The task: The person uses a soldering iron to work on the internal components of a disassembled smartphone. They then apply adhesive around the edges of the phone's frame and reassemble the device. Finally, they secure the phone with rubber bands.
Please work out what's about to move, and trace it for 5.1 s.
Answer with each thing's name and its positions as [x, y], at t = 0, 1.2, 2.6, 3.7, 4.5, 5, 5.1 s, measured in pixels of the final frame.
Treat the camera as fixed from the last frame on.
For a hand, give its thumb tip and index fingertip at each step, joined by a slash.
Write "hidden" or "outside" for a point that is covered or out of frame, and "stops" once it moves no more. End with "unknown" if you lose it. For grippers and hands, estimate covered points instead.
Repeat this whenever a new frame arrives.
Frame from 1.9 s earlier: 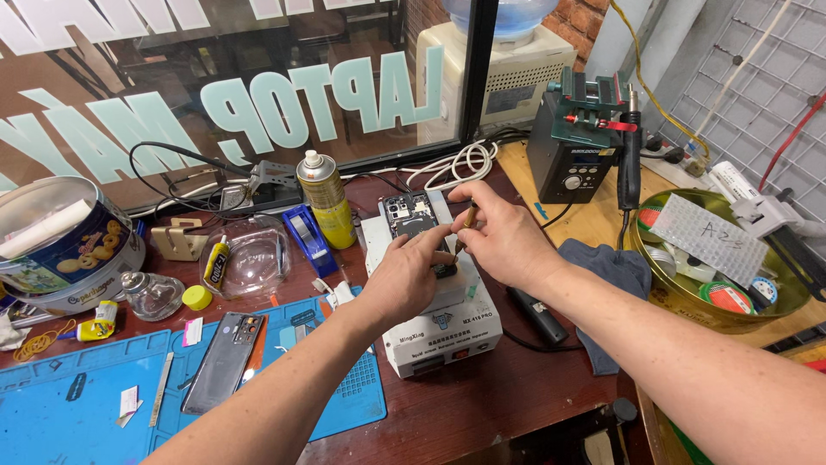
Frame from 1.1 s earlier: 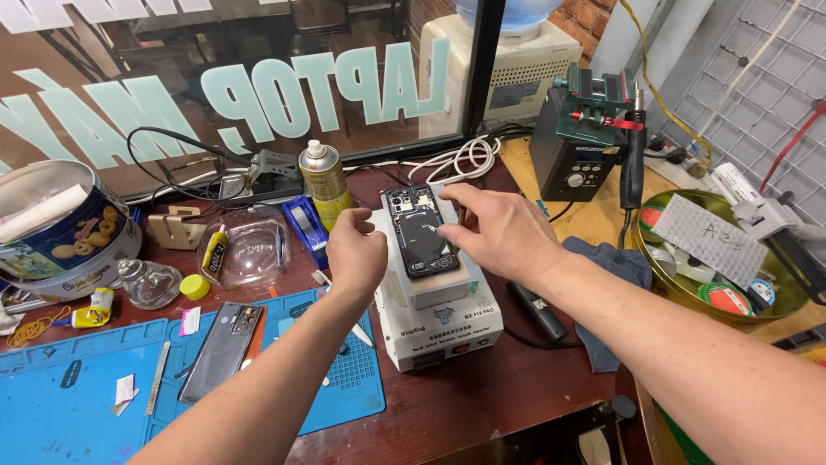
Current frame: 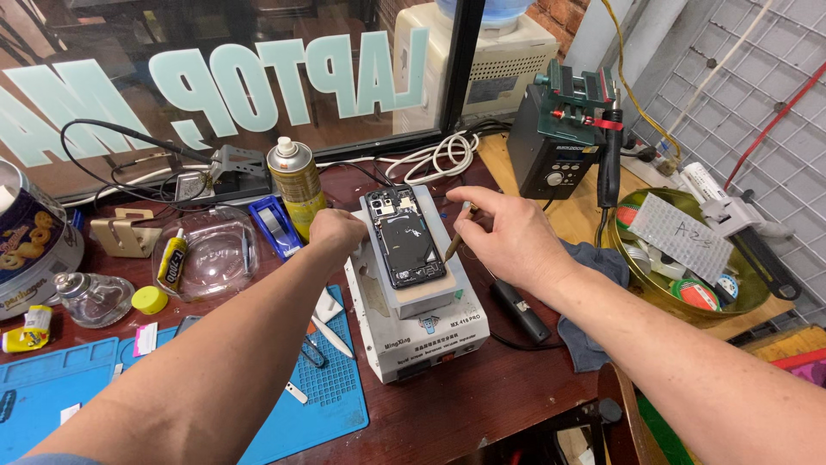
gold precision screwdriver: [457, 236] [452, 223] [471, 250] [488, 243] [467, 222] [460, 179] [439, 168]
left hand: [362, 230]/[361, 228] [354, 236]/[346, 227] [418, 292]/[414, 282] [439, 284]/[430, 274] [401, 238]/[396, 229] [401, 243]/[399, 244] [399, 244]/[394, 245]
right hand: [458, 222]/[451, 196] [435, 238]/[443, 208] [464, 244]/[470, 219] [481, 247]/[483, 204] [466, 216]/[474, 199] [446, 178]/[471, 153] [426, 167]/[444, 137]

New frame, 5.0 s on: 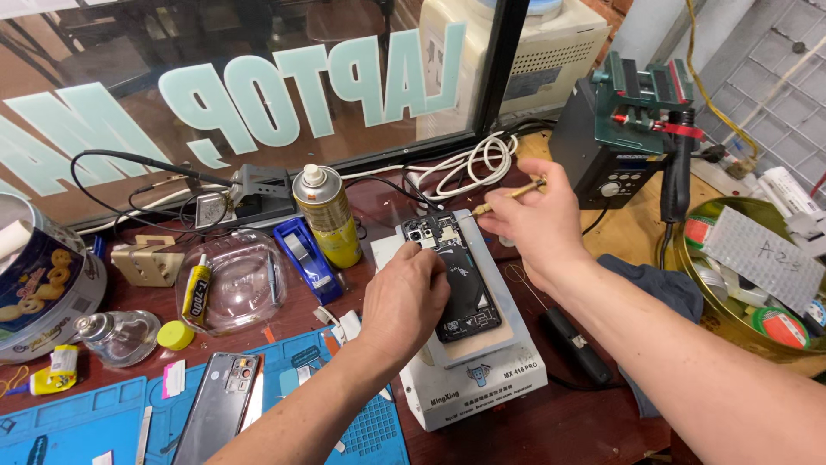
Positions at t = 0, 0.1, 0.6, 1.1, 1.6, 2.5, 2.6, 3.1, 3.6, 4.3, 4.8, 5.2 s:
gold precision screwdriver: [506, 198] [482, 186] [453, 174] [449, 171] [468, 224] [473, 228] [473, 227] [470, 219] [450, 162] [432, 175] [422, 178] [421, 177]
left hand: [442, 275]/[439, 274] [439, 275]/[433, 274] [437, 270]/[433, 269] [437, 271]/[434, 270] [440, 260]/[421, 255] [431, 262]/[425, 263] [431, 263]/[425, 262] [433, 262]/[427, 263] [401, 208]/[429, 199] [402, 217]/[426, 207] [441, 269]/[442, 261] [437, 261]/[432, 258]
right hand: [491, 198]/[518, 167] [468, 187]/[487, 150] [441, 183]/[445, 143] [440, 175]/[441, 135] [464, 221]/[474, 190] [468, 228]/[482, 192] [468, 230]/[480, 191] [456, 226]/[466, 180] [443, 173]/[437, 125] [431, 186]/[415, 147] [408, 174]/[398, 144] [412, 177]/[402, 146]

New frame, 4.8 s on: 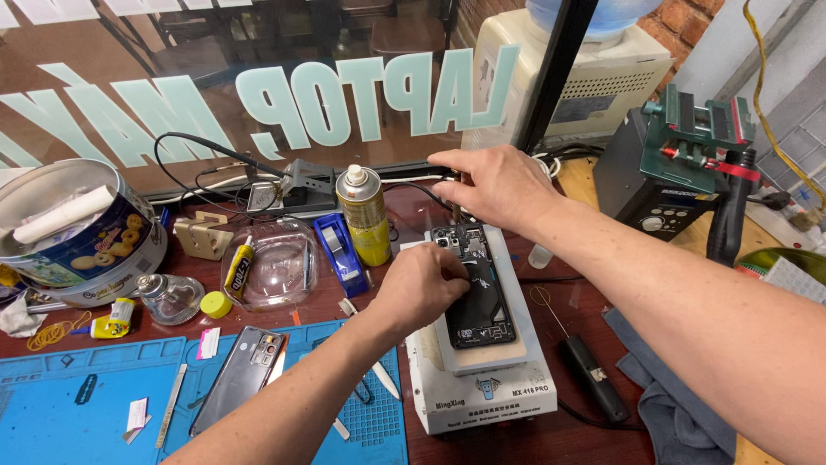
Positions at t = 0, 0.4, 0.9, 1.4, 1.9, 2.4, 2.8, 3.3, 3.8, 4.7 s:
gold precision screwdriver: [457, 196] [456, 195] [465, 194] [465, 191] [462, 196] [459, 194] [495, 200] [503, 248] [364, 337] [343, 347]
gray phone back cover: [240, 378] [240, 378] [240, 378] [240, 378] [240, 378] [240, 378] [240, 378] [240, 378] [222, 383] [266, 320]
left hand: [463, 287]/[465, 280] [460, 279]/[456, 276] [399, 250]/[396, 240] [427, 285]/[439, 266] [437, 317]/[471, 295] [435, 329]/[470, 296] [389, 327]/[384, 286] [384, 392]/[383, 378] [325, 335]/[317, 336] [285, 290]/[296, 303]
right hand: [444, 191]/[439, 162] [447, 194]/[442, 164] [457, 198]/[458, 165] [450, 199]/[455, 160] [450, 201]/[447, 162] [455, 199]/[445, 162] [486, 196]/[492, 191] [512, 240]/[490, 242] [364, 341]/[373, 337] [314, 287]/[325, 302]

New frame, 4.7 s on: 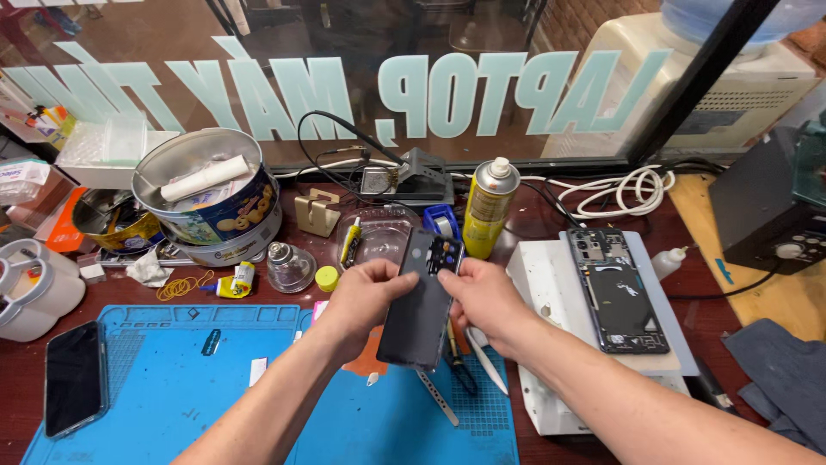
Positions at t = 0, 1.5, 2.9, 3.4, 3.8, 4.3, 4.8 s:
gray phone back cover: [421, 298] [397, 379] [480, 373] stops
yellow T-7000 glue tube: [350, 243] [350, 243] [461, 276] [615, 285] [664, 251] [677, 240] [661, 236]
left hand: [415, 272]/[418, 286] [401, 322]/[360, 321] [450, 253]/[433, 233] [546, 273]/[555, 277] [600, 249]/[604, 250] [612, 250]/[608, 249] [587, 245]/[592, 247]
right hand: [437, 272]/[443, 289] [578, 277]/[603, 222] [613, 244]/[589, 232] [634, 266]/[605, 254] [698, 229]/[652, 243] [699, 223]/[667, 223] [677, 220]/[647, 221]

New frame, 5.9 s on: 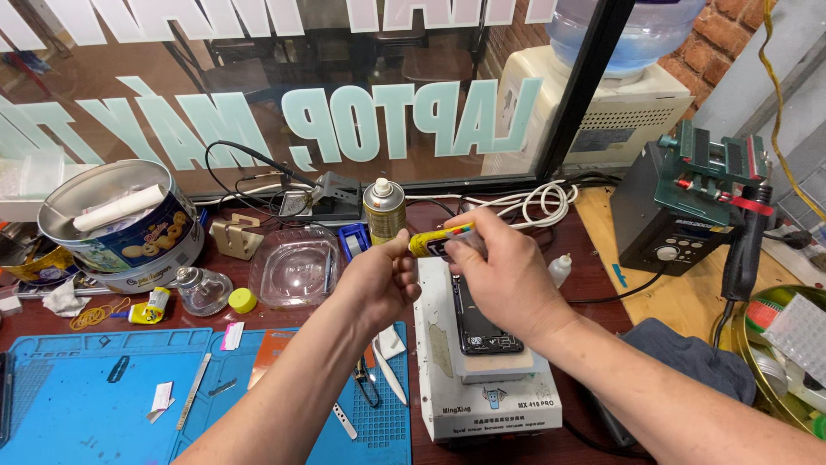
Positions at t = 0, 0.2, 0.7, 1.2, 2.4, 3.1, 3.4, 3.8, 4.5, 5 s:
yellow T-7000 glue tube: [443, 242] [437, 251] [529, 202] [494, 211] [489, 215] [513, 215] [527, 219] [535, 226] [545, 245] [548, 258]
left hand: [406, 229]/[407, 251] [409, 232]/[404, 248] [402, 271]/[407, 271] [435, 292]/[429, 291] [458, 278]/[438, 251] [469, 289]/[437, 250] stops
right hand: [455, 247]/[455, 236] [450, 264]/[441, 241] [540, 195]/[533, 194] [495, 205]/[495, 205] [491, 206]/[491, 209] [517, 207]/[518, 210] [531, 208]/[530, 212] [542, 218]/[539, 221] [553, 238]/[550, 240] [556, 251]/[555, 253]

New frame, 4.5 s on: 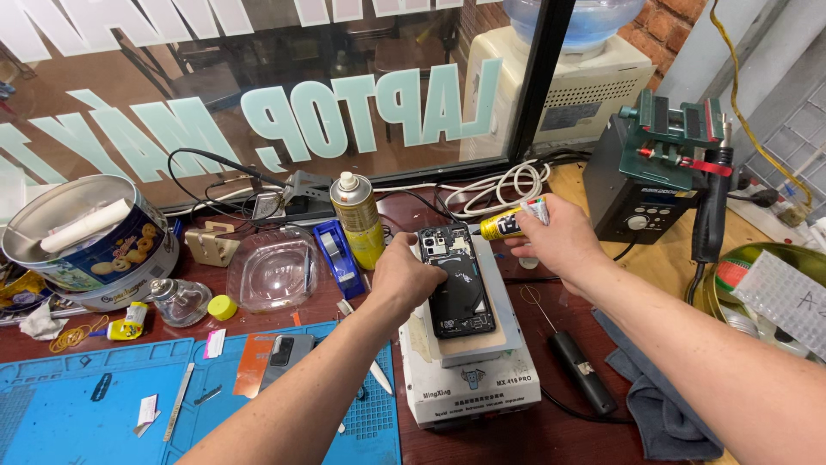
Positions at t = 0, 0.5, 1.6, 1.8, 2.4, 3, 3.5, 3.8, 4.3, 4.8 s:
yellow T-7000 glue tube: [512, 221] [515, 233] [528, 260] [526, 265] [532, 275] [540, 289] [540, 299] [509, 231] [440, 208] [444, 211]
left hand: [441, 276]/[411, 237] [437, 274]/[405, 238] [439, 277]/[408, 239] [439, 276]/[409, 239] [437, 275]/[409, 237] [439, 275]/[409, 238] [439, 275]/[409, 239] [434, 287]/[400, 267] [459, 356]/[406, 280] [453, 348]/[415, 279]
right hand: [518, 213]/[517, 216] [522, 226]/[522, 228] [534, 254]/[531, 252] [533, 258]/[530, 255] [541, 269]/[538, 268] [549, 284]/[541, 282] [550, 293]/[544, 294] [515, 228]/[514, 223] [441, 205]/[450, 195] [447, 209]/[455, 200]

